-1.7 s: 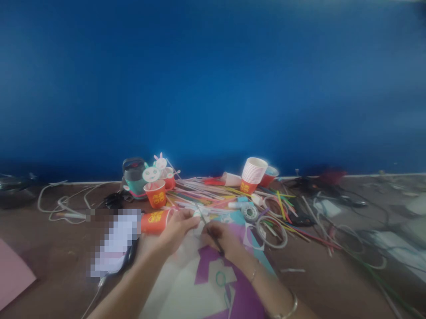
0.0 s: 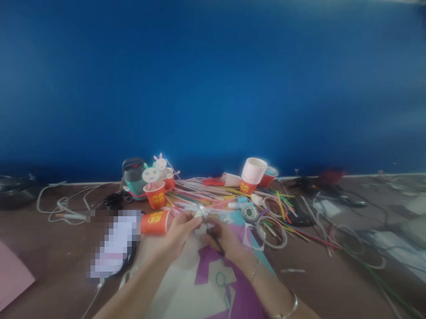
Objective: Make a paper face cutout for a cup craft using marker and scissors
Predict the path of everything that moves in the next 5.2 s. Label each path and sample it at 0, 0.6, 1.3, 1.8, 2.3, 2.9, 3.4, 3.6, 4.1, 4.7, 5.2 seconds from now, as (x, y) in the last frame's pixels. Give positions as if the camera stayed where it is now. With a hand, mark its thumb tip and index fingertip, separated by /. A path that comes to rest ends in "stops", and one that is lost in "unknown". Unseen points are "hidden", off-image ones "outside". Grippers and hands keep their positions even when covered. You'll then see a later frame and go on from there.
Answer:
right hand: (199, 239)/(201, 226) (200, 238)/(204, 231) (199, 241)/(204, 234) (199, 237)/(206, 231) (200, 237)/(206, 232) stops

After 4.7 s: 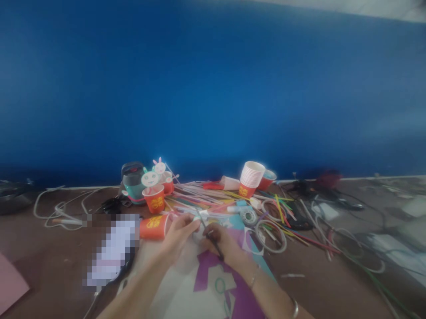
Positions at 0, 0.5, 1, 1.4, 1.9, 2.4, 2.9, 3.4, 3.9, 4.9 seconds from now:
black-handled scissors: (208, 232) (208, 233) (208, 233) (208, 234) (209, 235) (208, 235) (209, 235) (209, 234) (192, 278) (217, 225)
left hand: (201, 220)/(198, 226) (200, 221)/(197, 227) (201, 222)/(196, 227) (199, 224)/(196, 230) (200, 225)/(195, 230) (200, 227)/(196, 230) (200, 227)/(195, 232) (202, 225)/(194, 232) (204, 223)/(203, 218) (207, 226)/(203, 229)
right hand: (199, 242)/(205, 238) (198, 242)/(205, 239) (198, 245)/(206, 240) (199, 247)/(205, 240) (200, 249)/(206, 242) (200, 248)/(205, 242) (200, 249)/(206, 243) (202, 245)/(207, 241) (192, 289)/(189, 270) (205, 224)/(210, 219)

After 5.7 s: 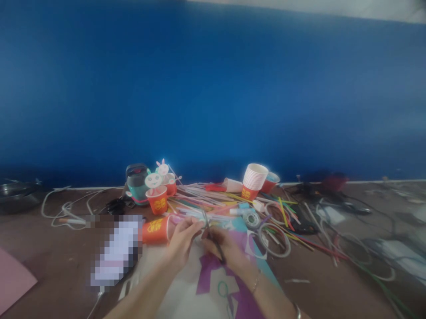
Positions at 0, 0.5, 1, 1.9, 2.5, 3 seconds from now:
black-handled scissors: (210, 233) (211, 233) (211, 233) (235, 223) (240, 269) hidden
small white paper cutout: (203, 227) (203, 227) (203, 228) (206, 230) (189, 220) (188, 220)
left hand: (205, 222)/(198, 227) (205, 222)/(198, 227) (204, 222)/(198, 227) (202, 237)/(209, 224) (192, 221)/(192, 215) (191, 221)/(192, 217)
right hand: (198, 244)/(204, 242) (199, 245)/(205, 242) (202, 239)/(208, 242) (235, 229)/(231, 224) (226, 282)/(236, 285) unknown

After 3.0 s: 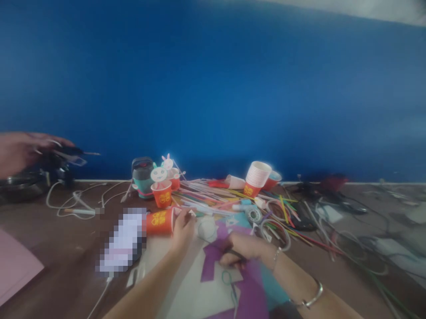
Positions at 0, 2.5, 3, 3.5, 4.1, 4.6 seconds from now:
black-handled scissors: hidden (214, 260) (243, 230) (232, 222) (231, 219) (227, 215)

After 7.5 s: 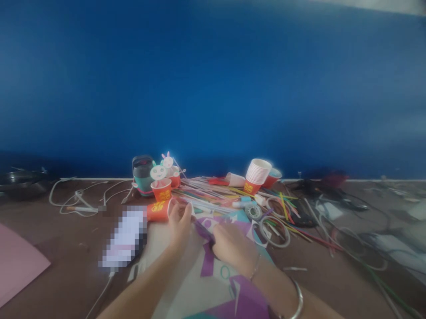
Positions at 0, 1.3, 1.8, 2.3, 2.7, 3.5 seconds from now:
black-handled scissors: (212, 238) (229, 214) (215, 226) stops
round white paper face piece: hidden (213, 208) (201, 202) (204, 206) stops
left hand: (191, 203)/(190, 211) (210, 215)/(207, 217) (204, 210)/(202, 204) (207, 213)/(207, 212) (208, 214)/(209, 216) (209, 216)/(209, 215)
right hand: (221, 242)/(217, 241) (215, 211)/(218, 205) (204, 224)/(201, 222) (206, 222)/(202, 216) (206, 221)/(202, 214) (208, 220)/(203, 219)

